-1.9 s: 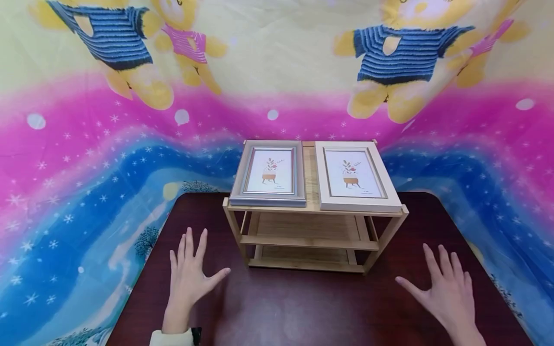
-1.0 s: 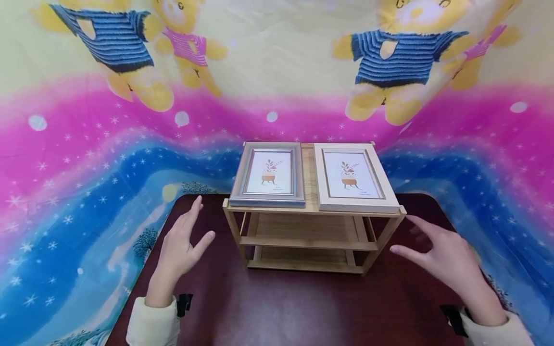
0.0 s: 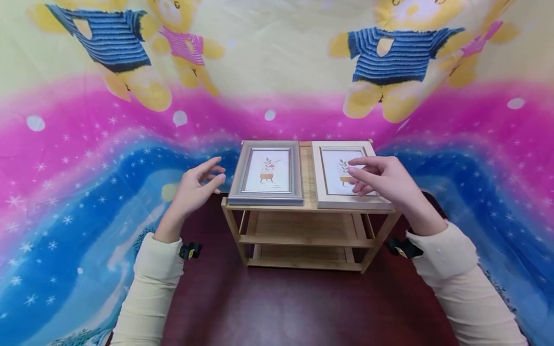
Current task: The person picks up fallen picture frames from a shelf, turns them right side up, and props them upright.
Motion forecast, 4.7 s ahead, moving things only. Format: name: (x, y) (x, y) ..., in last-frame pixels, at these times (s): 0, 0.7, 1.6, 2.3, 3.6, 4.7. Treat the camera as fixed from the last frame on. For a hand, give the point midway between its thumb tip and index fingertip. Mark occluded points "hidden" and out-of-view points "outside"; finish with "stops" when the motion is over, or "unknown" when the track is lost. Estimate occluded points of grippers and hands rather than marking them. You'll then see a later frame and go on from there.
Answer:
gray picture frame: (267, 172) (267, 172) (268, 171) (267, 167) (267, 149) (267, 140)
left hand: (225, 166) (232, 158) (243, 165) (240, 161) (235, 148) (231, 144)
right hand: (350, 167) (310, 159) (302, 173) (298, 163) (302, 147) (307, 141)

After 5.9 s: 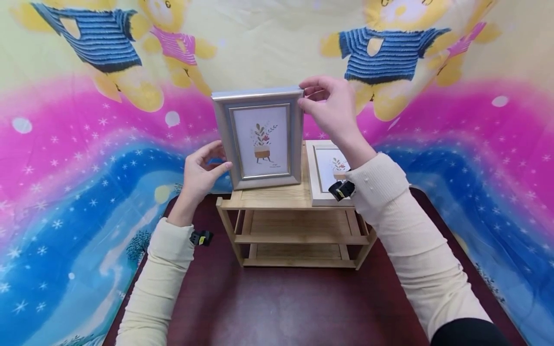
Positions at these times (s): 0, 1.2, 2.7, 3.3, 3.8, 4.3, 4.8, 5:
left hand: (230, 151) (242, 158) (267, 159) (274, 160) (265, 157) (254, 156) (248, 155) (247, 155)
right hand: (302, 92) (267, 102) (267, 112) (264, 112) (265, 111) (261, 112) (253, 115) (251, 116)

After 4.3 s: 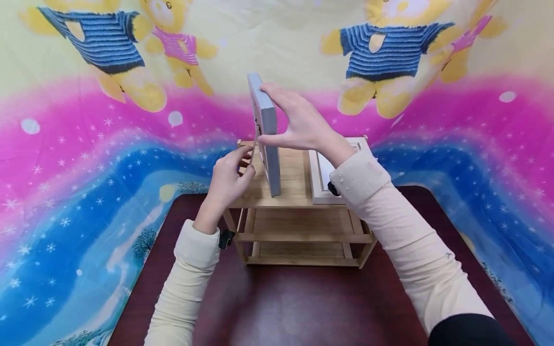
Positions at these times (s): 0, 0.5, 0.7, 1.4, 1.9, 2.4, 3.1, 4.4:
left hand: (255, 155) (249, 154) (248, 154) (248, 156) (247, 155) (264, 160) (266, 159) (261, 162)
right hand: (261, 111) (253, 114) (250, 115) (243, 120) (249, 120) (246, 120) (253, 111) (268, 93)

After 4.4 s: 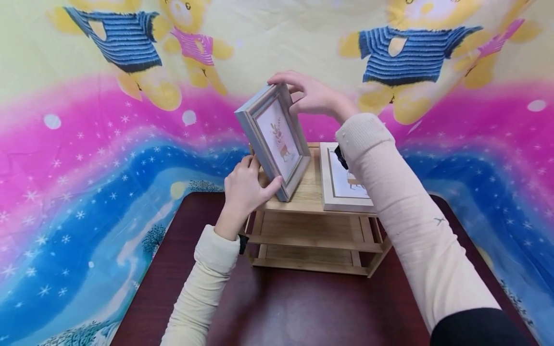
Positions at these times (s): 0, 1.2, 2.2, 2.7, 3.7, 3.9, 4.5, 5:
gray picture frame: (276, 140) (274, 141) (278, 140) (277, 140) (273, 144) (272, 146) (267, 150) (268, 150)
left hand: (272, 165) (264, 161) (257, 157) (254, 159) (243, 157) (241, 157) (235, 161) (227, 158)
right hand: (283, 95) (293, 98) (305, 95) (305, 95) (306, 104) (306, 107) (309, 107) (338, 125)

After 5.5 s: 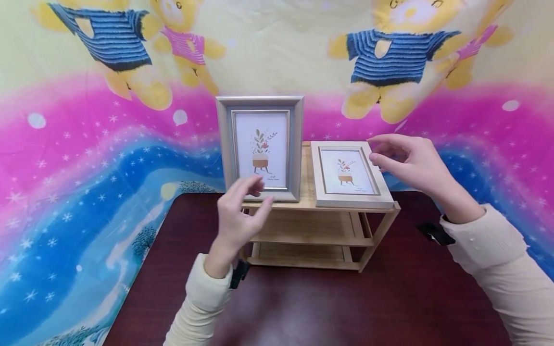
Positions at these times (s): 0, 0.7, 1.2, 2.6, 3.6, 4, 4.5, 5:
cream picture frame: (348, 173) (348, 173) (348, 173) (355, 153) (365, 146) (366, 147) (371, 146) (372, 147)
left hand: (271, 187) (340, 192) (336, 184) (338, 181) (337, 175) (335, 173) (336, 173) (344, 180)
right hand: (372, 150) (371, 149) (370, 152) (388, 123) (412, 107) (412, 106) (415, 101) (410, 99)

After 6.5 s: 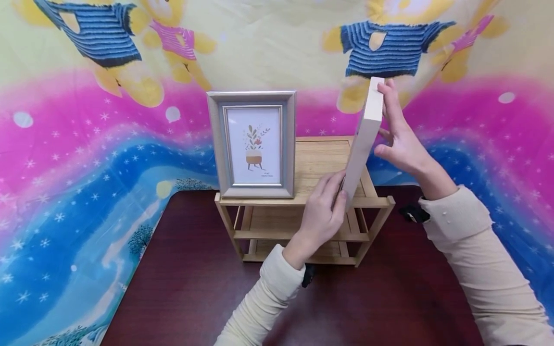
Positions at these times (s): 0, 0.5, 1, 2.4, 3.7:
cream picture frame: (363, 143) (362, 145) (359, 145) (360, 154) (356, 151)
left hand: (350, 180) (348, 179) (339, 171) (343, 167) (337, 166)
right hand: (377, 111) (371, 118) (366, 118) (358, 120) (369, 107)

